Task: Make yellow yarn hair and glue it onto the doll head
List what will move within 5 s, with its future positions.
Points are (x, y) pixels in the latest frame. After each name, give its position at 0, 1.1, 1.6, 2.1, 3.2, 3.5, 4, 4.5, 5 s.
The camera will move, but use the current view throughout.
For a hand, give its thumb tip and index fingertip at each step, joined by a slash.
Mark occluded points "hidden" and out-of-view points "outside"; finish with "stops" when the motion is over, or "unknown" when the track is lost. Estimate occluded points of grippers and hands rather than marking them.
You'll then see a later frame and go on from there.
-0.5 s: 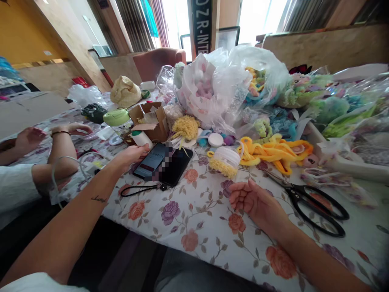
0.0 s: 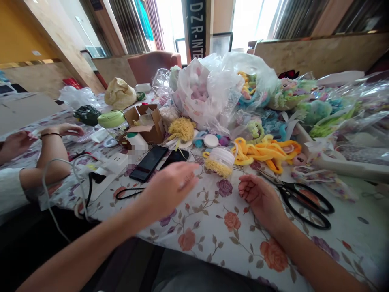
doll head with yellow yarn hair: (220, 161) (220, 161) (224, 162) (219, 166) (230, 178) (231, 177) (234, 177) (240, 181) (243, 181)
left hand: (194, 178)/(198, 166) (201, 167)/(206, 158) (222, 169)/(226, 147) (224, 177)/(220, 154) (225, 176)/(226, 163) (221, 178)/(221, 161) (218, 172)/(225, 166) (235, 177)/(251, 172) (239, 182)/(255, 173)
right hand: (250, 175)/(242, 180) (249, 176)/(243, 179) (232, 173)/(235, 160) (253, 176)/(248, 163) (230, 186)/(236, 162) (231, 182)/(236, 163) (234, 180)/(237, 166) (230, 186)/(237, 166) (230, 189)/(237, 165)

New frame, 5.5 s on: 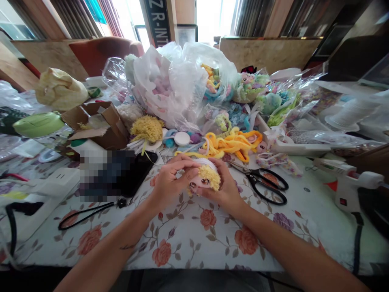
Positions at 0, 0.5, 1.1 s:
left hand: (197, 170)/(200, 167) (212, 175)/(215, 176) (196, 174)/(203, 163)

